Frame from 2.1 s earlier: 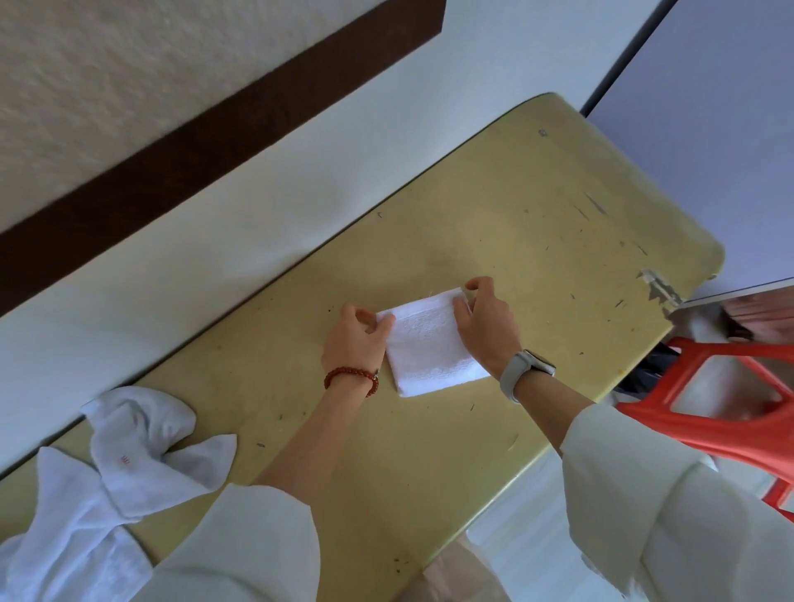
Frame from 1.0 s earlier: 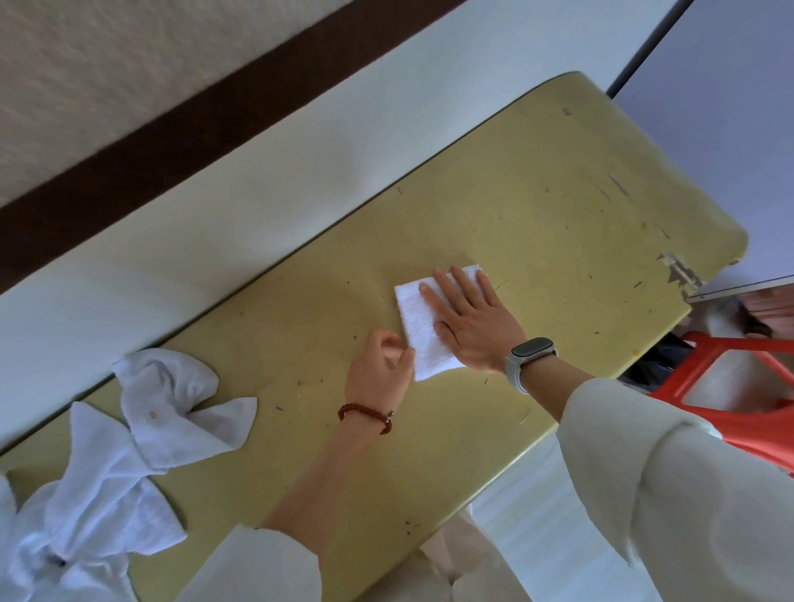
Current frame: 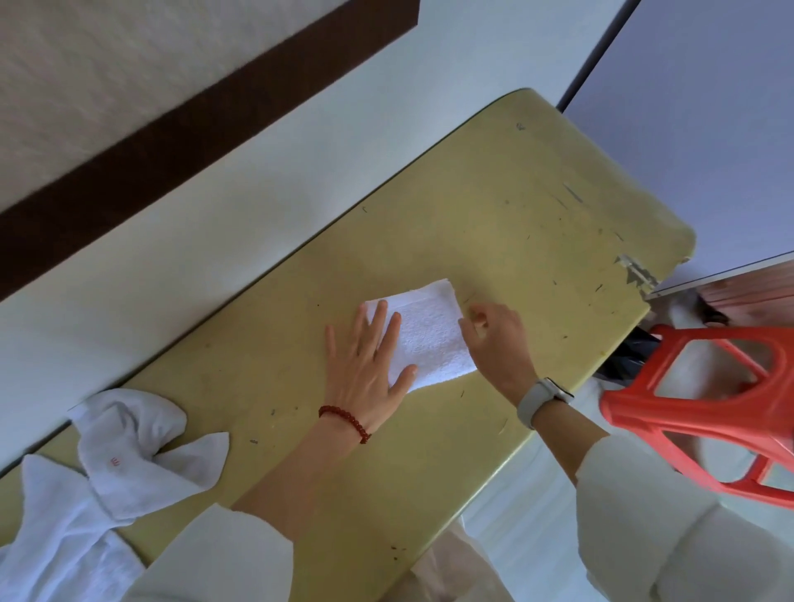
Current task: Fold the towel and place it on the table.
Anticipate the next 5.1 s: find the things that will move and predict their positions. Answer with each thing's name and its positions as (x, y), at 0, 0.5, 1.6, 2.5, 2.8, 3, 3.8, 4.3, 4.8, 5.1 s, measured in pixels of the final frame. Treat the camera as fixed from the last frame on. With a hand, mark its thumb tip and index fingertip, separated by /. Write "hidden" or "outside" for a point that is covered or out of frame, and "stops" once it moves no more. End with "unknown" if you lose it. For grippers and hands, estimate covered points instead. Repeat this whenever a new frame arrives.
small white towel: (424, 334) (418, 334) outside hidden hidden hidden hidden hidden hidden hidden
left hand: (412, 365)/(391, 319) (416, 371)/(394, 324) outside unknown
right hand: (465, 319)/(469, 316) (450, 325)/(458, 325) outside unknown

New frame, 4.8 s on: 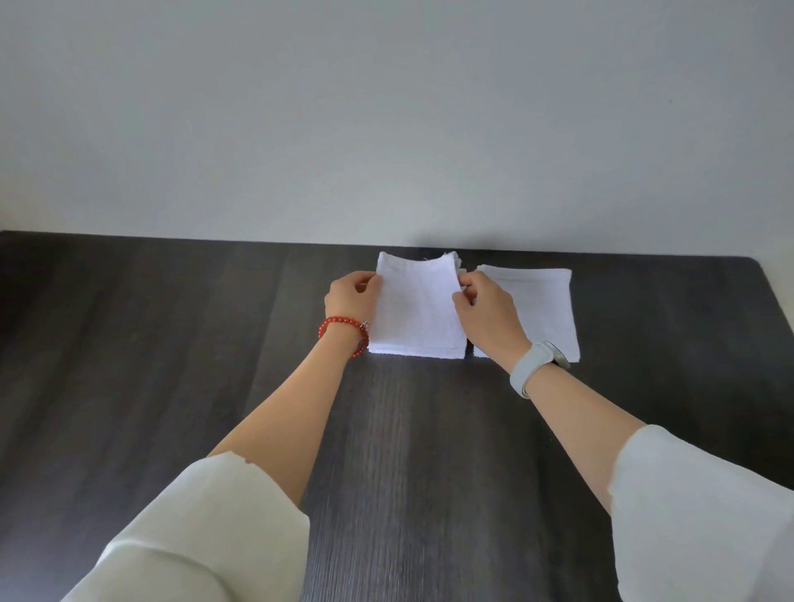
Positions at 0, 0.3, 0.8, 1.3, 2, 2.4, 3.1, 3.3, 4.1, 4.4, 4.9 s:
left hand: (372, 276)/(382, 275) (372, 280)/(359, 253) (380, 277)/(364, 242) outside unknown
right hand: (456, 288)/(453, 281) (454, 297)/(459, 263) (457, 292)/(462, 265) unknown

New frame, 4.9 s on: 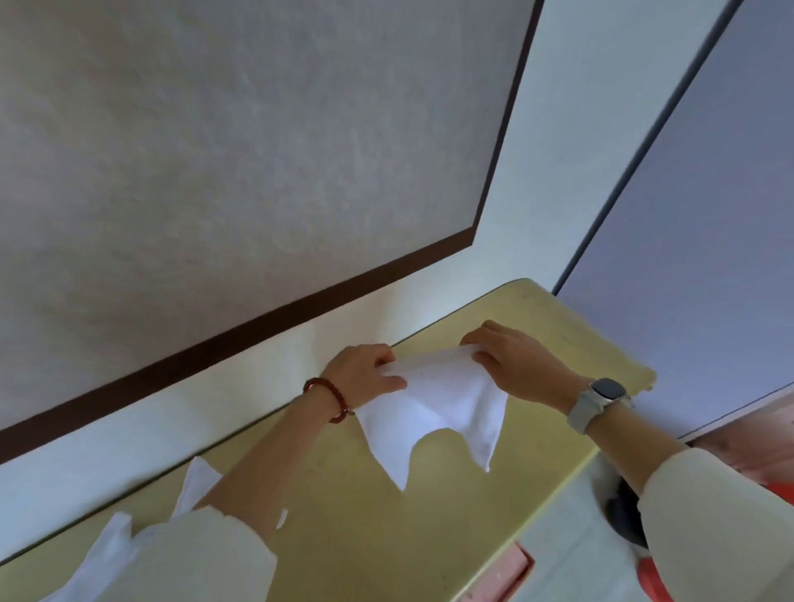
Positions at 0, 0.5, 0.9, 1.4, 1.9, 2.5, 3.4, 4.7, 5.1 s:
small white towel with tag: (437, 400) (486, 331) (436, 469) (438, 461) (437, 456) (434, 458) (428, 453) (427, 449) (433, 454)
left hand: (405, 378)/(390, 375) (410, 325)/(409, 322) (356, 514)/(367, 509) (379, 435)/(379, 428) (380, 404)/(380, 402) (377, 405)/(374, 400) (400, 413)/(401, 417) (378, 400)/(385, 395) (391, 442)/(383, 415)
right hand: (476, 346)/(459, 338) (569, 332)/(561, 332) (512, 538)/(507, 547) (519, 463)/(511, 460) (503, 432)/(501, 432) (502, 434)/(507, 428) (432, 414)/(430, 421) (441, 420)/(429, 407) (419, 447)/(420, 425)

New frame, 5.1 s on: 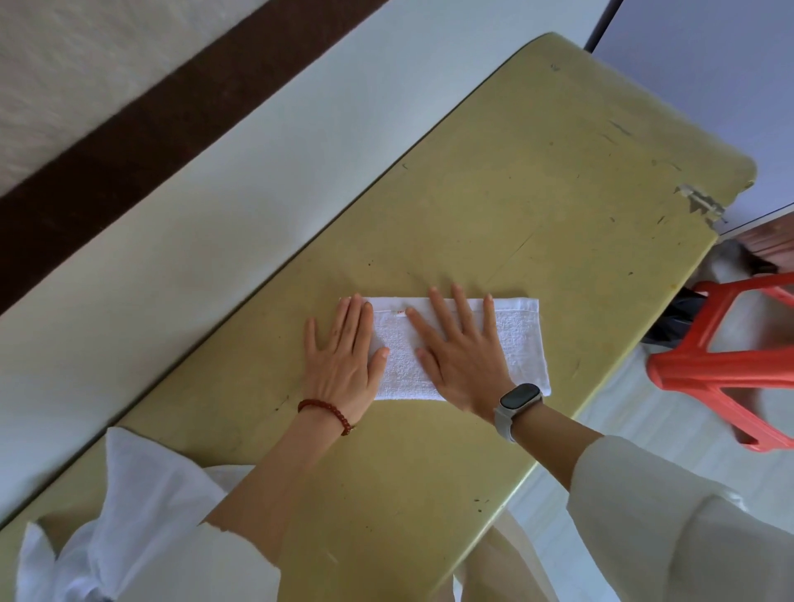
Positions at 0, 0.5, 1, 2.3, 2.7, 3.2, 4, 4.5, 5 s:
small white towel with tag: (440, 349) (442, 347) (412, 352) (412, 349) (412, 351) (412, 354) (419, 365) (419, 368) (432, 382)
left hand: (379, 347)/(361, 309) (403, 383)/(407, 357) (393, 384)/(385, 360) (422, 450)/(424, 446) (421, 457)/(428, 448) (417, 460)/(429, 450) (428, 455)/(434, 444) (414, 465)/(420, 459) (428, 481)/(427, 485)
right hand: (420, 346)/(416, 311) (531, 319)/(514, 305) (507, 408)/(499, 408) (522, 403)/(500, 398) (524, 400)/(499, 397) (512, 398)/(505, 403) (513, 392)/(481, 381) (500, 408)/(500, 407) (505, 423)/(508, 421)

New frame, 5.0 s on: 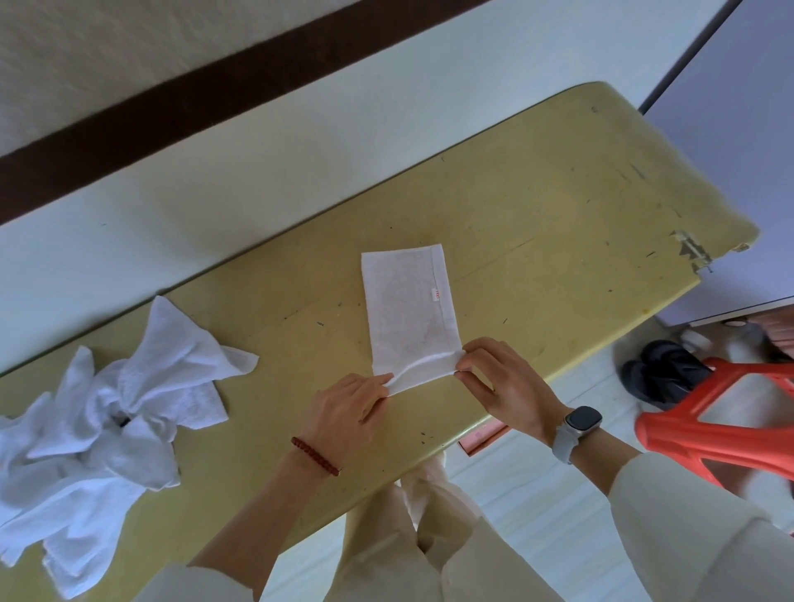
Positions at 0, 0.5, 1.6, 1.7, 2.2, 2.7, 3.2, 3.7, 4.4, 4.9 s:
small white towel with tag: (411, 319) (414, 326) (418, 316) (418, 313) (417, 314) (416, 317) (416, 317) (420, 319) (330, 319) outside
left hand: (386, 394)/(384, 395) (382, 395)/(382, 395) (378, 276)/(378, 279) (375, 275)/(378, 278) (376, 276)/(377, 274) (403, 317)/(393, 290) (397, 323)/(389, 293) (391, 338)/(377, 312) (286, 327)/(308, 324) outside
right hand: (459, 366)/(463, 367) (460, 375)/(457, 374) (446, 269)/(440, 267) (443, 266)/(439, 260) (441, 270)/(436, 270) (430, 298)/(434, 289) (440, 300)/(440, 277) (452, 301)/(466, 299) (323, 304)/(310, 303) outside

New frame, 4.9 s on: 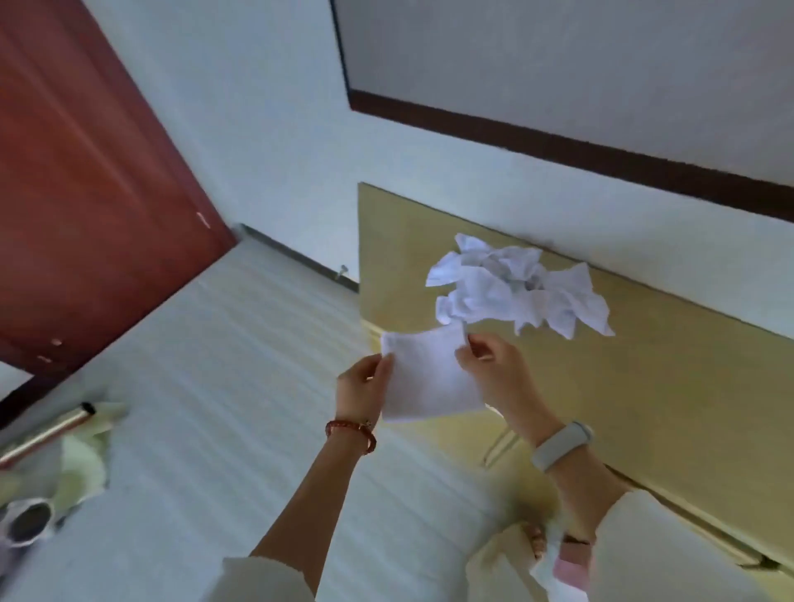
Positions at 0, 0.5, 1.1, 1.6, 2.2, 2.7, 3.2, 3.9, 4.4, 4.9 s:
small white towel with tag: (429, 372) outside outside hidden outside outside outside outside outside hidden
left hand: (394, 359)/(397, 372) outside unknown
right hand: (460, 353)/(455, 347) outside outside unknown

